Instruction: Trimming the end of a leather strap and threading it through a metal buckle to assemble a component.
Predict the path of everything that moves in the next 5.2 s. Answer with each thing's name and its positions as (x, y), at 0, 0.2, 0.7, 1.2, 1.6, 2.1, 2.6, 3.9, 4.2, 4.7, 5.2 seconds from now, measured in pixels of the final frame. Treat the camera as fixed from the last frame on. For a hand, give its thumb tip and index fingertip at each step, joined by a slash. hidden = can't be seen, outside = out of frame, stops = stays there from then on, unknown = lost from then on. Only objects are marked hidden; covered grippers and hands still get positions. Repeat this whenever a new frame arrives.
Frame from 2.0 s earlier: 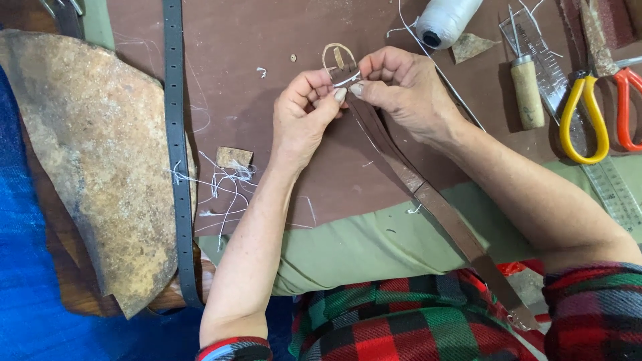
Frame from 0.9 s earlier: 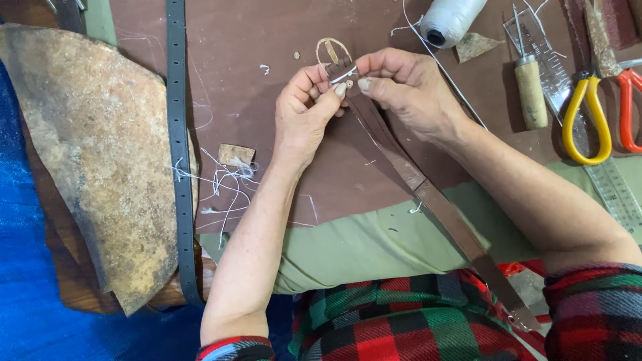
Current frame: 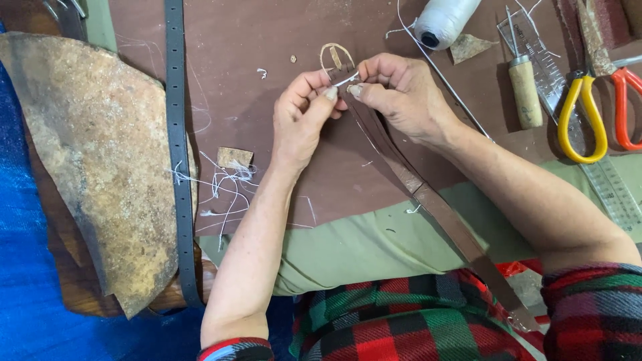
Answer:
brown leather strap with tan buckle: (413, 183) (414, 183) (413, 184) (411, 184) (411, 186) (413, 187) (414, 188) (417, 185) (414, 181) (403, 163) (398, 151)
black belt with metal buckle: (179, 150) (179, 150) (179, 150) (179, 150) (179, 150) (179, 150) (179, 150) (179, 150) (179, 150) outside outside
left hand: (332, 91)/(339, 80) (325, 91)/(339, 78) (342, 94)/(339, 82) (339, 95)/(339, 81) (340, 94)/(339, 80) (341, 94)/(339, 81) (341, 92)/(336, 77) (264, 46)/(262, 34) outside outside outside
right hand: (352, 88)/(355, 88) (353, 88)/(356, 85) (353, 90)/(353, 85) (351, 92)/(352, 87) (352, 90)/(345, 84) (353, 90)/(347, 84) (354, 87)/(345, 79) (354, 92)/(348, 84) (352, 91)/(347, 84) (352, 89)/(347, 84) (359, 59)/(351, 54)

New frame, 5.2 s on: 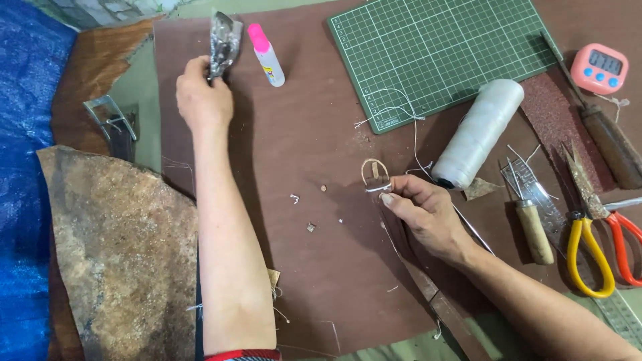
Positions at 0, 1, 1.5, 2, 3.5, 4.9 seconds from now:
brown leather strap with tan buckle: (426, 287) (426, 298) (426, 298) (428, 297) (428, 295) (443, 305)
black belt with metal buckle: (216, 72) hidden (136, 273) (166, 246) (220, 155) (228, 269)
left hand: (212, 83)/(211, 60) (189, 34)/(195, 16) (216, 41)/(231, 53) (218, 56)/(233, 28) (210, 75)/(214, 51) (375, 206)/(376, 201)
right hand: (386, 197)/(378, 190) (383, 206)/(376, 201) (381, 207)/(375, 203) (382, 207)/(374, 200) (384, 205)/(375, 199) (387, 207)/(384, 202)

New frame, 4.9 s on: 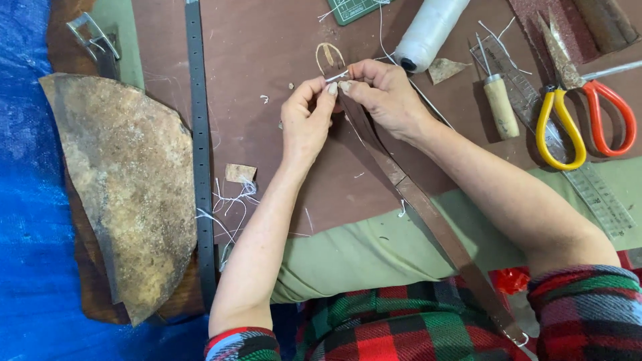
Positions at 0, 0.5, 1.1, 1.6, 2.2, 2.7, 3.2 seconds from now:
left hand: (332, 89)/(335, 86) (330, 90)/(332, 90) (329, 92)/(329, 92) stops

